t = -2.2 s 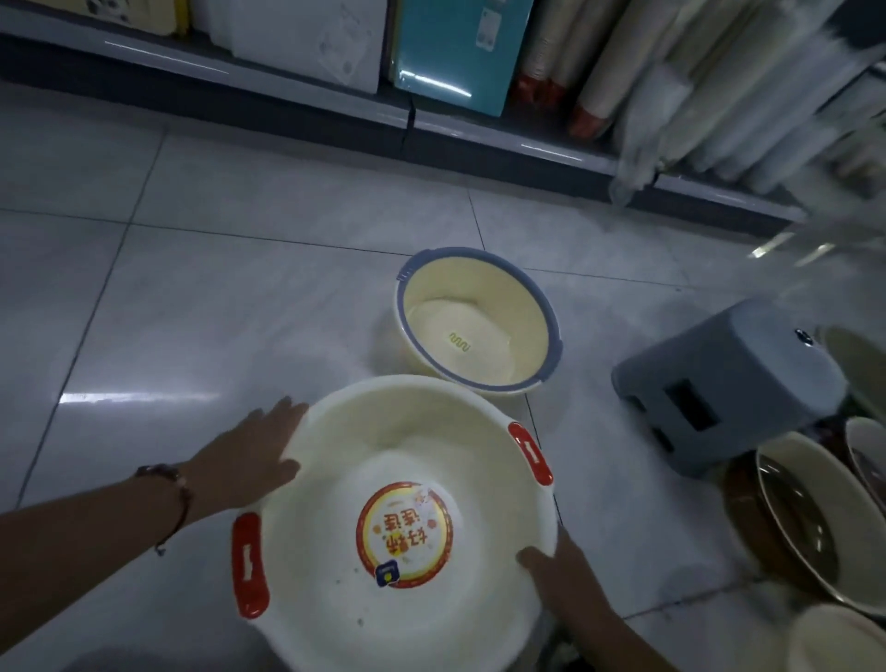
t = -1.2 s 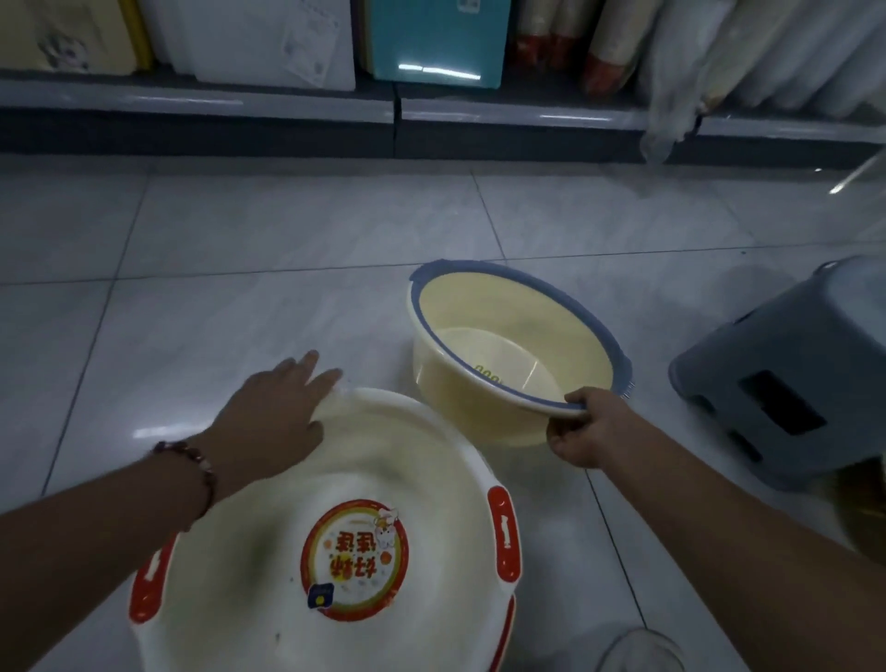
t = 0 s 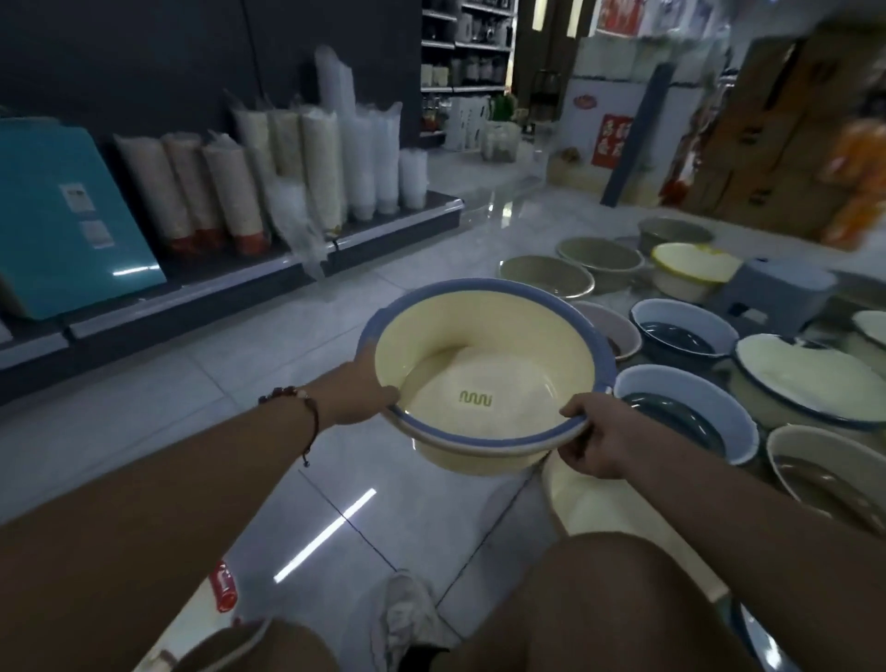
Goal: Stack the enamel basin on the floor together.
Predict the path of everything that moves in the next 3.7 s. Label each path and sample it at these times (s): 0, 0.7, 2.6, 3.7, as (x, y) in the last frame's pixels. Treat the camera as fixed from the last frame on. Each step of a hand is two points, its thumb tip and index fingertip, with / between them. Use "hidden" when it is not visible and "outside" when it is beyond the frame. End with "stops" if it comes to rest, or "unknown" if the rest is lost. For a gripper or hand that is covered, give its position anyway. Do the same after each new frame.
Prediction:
cream basin with blue rim: (485, 374) (824, 404) outside hidden
left hand: (400, 394)/(374, 333) (673, 375)/(653, 335) outside (613, 497)/(620, 470)
right hand: (558, 424)/(568, 419) outside outside (661, 562)/(654, 572)

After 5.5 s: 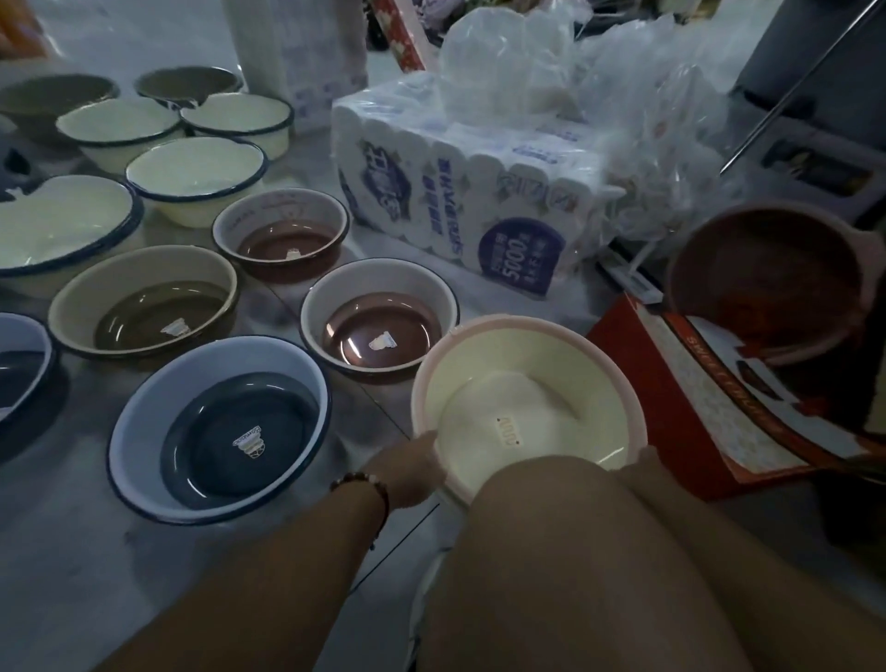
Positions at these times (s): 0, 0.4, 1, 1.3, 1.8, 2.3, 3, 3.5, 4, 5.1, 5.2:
cream basin with pink rim: (526, 409) (492, 373) stops
translucent blue basin with white rim: (221, 430) (221, 430) (221, 430) (221, 430) (149, 388) (163, 347) (332, 255) (335, 314) (255, 354) stops
left hand: (444, 463)/(439, 433) (348, 454)/(350, 403) outside outside outside (39, 349)/(56, 323) (273, 274)/(270, 254) (292, 347)/(273, 324) (202, 319)/(204, 300) outside outside

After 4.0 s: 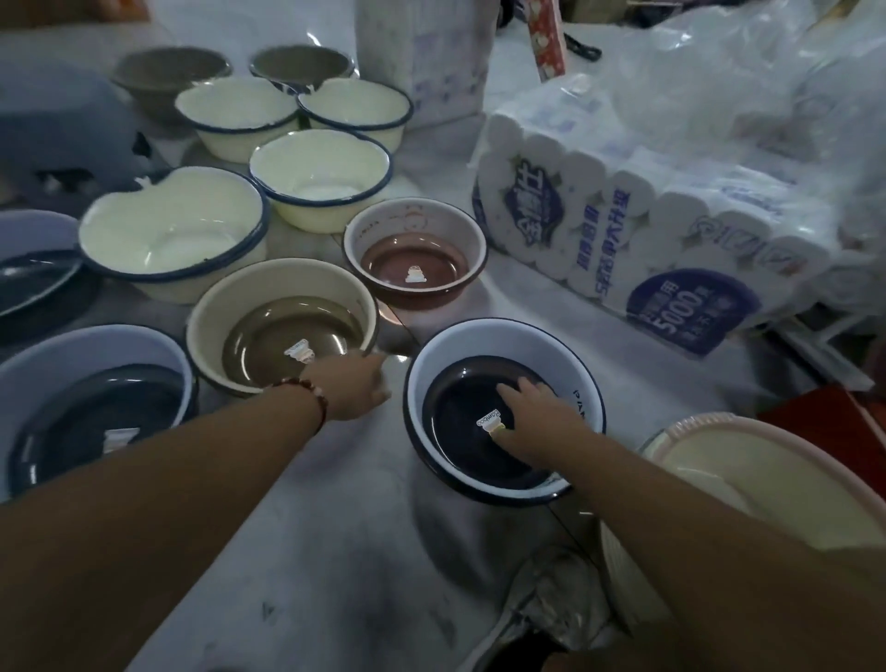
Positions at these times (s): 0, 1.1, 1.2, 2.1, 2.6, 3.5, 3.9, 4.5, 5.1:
translucent brown basin with cream rim: outside outside outside outside outside (238, 404) (451, 353) (511, 411) (493, 395)
left hand: (388, 389)/(382, 359) outside outside outside outside outside (274, 430)/(267, 426) (411, 391)/(414, 375) (373, 432)/(381, 397)
right hand: (492, 426)/(500, 378) outside outside outside outside (317, 464)/(309, 465) (571, 405)/(578, 405) (582, 424)/(589, 445) (524, 450)/(561, 406)

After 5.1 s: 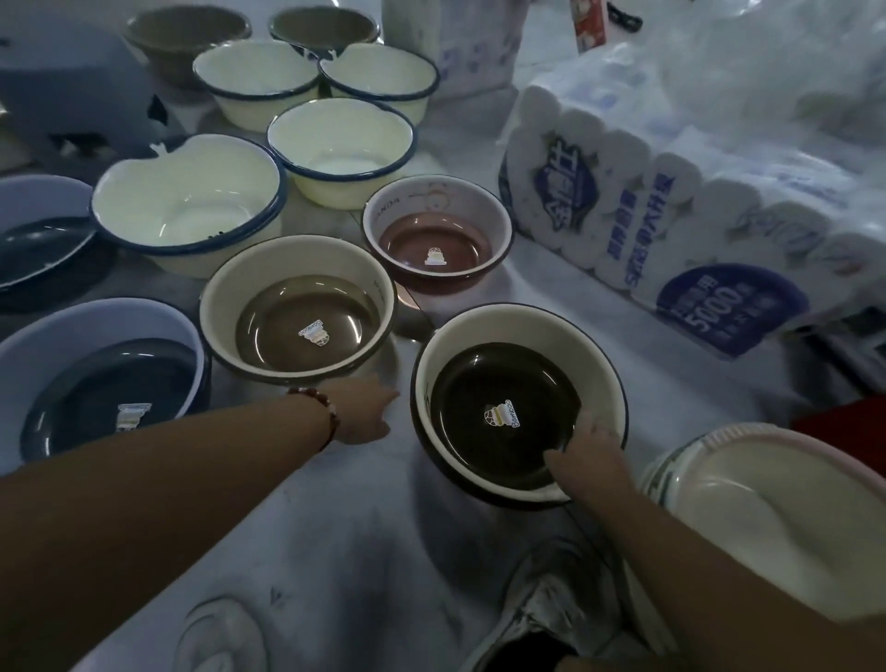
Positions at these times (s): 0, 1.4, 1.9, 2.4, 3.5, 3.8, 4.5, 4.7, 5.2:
translucent blue basin with white rim: (97, 385) (97, 385) (103, 442) (373, 368) (509, 397) stops
translucent brown basin with cream rim: (298, 310) (298, 310) (298, 310) (298, 310) (298, 310) (298, 310) (298, 310) (298, 303) (329, 330)
left hand: (387, 424)/(397, 388) (51, 516)/(57, 486) (1, 528)/outside (236, 379)/(235, 370) (390, 380)/(385, 342) (269, 384)/(269, 323) (202, 387)/(205, 351) (234, 346)/(244, 316) (242, 334)/(214, 304)
right hand: (546, 451)/(587, 407) (164, 443)/(182, 404) (163, 451)/(175, 447) (481, 355)/(488, 355) (493, 410)/(502, 358) (410, 410)/(428, 343) (308, 365)/(313, 377) (304, 339)/(305, 343) (412, 329)/(410, 328)

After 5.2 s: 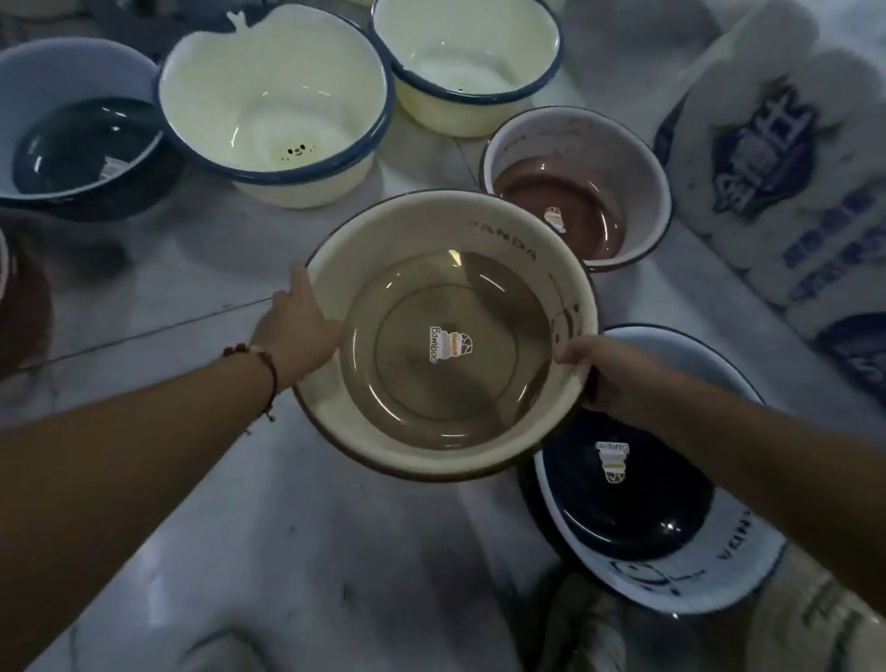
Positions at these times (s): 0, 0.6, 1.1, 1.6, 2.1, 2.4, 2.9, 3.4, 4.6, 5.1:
translucent brown basin with cream rim: (446, 335) (746, 487) (691, 484) (585, 459) (556, 444) (556, 444) (556, 444) (556, 444) (556, 444) hidden
translucent red basin with white rim: outside outside outside outside outside outside outside outside outside (492, 303)
left hand: (340, 323)/(307, 275) (582, 423)/(579, 374) (586, 455)/(580, 415) (477, 446)/(453, 406) outside outside outside outside outside (337, 219)/(346, 220)
right hand: (560, 364)/(553, 356) outside (786, 519)/(817, 498) (685, 517)/(716, 454) (296, 574)/(299, 383) outside outside outside outside (597, 457)/(619, 449)

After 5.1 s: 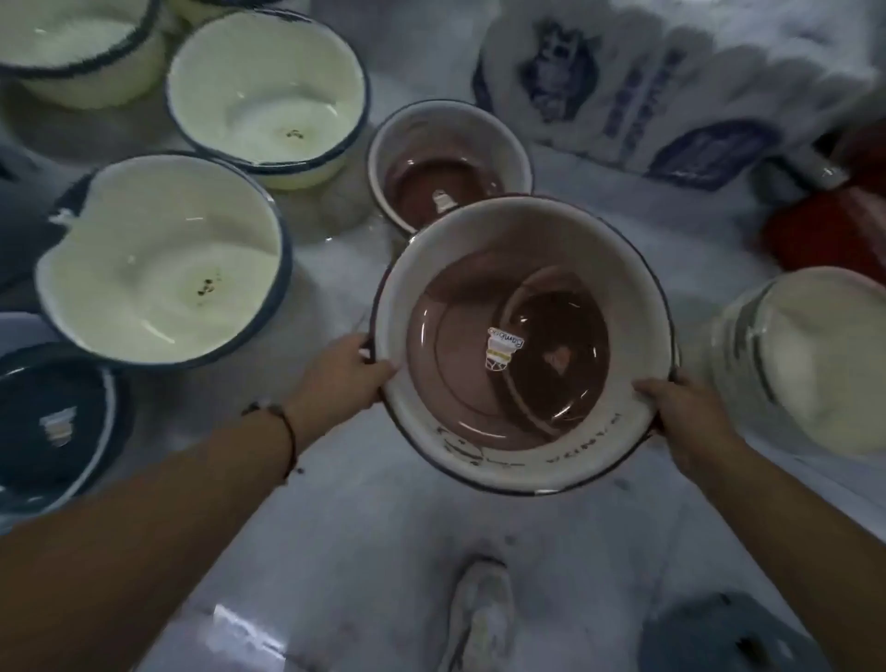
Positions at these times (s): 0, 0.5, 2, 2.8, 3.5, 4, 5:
translucent red basin with white rim: (523, 344) (590, 358) (283, 513) (283, 513) (283, 513) hidden hidden
small translucent blue basin with white rim: (48, 423) (48, 423) (48, 423) (35, 582) (314, 465) (331, 445) hidden
left hand: (396, 362)/(394, 355) (501, 354)/(491, 345) (37, 549)/(18, 489) outside (124, 653)/(127, 573) (192, 599)/(199, 546) outside
right hand: (629, 383)/(631, 368) (652, 411)/(651, 399) (119, 524)/(102, 471) outside (358, 583)/(357, 540) (362, 556)/(397, 534) outside

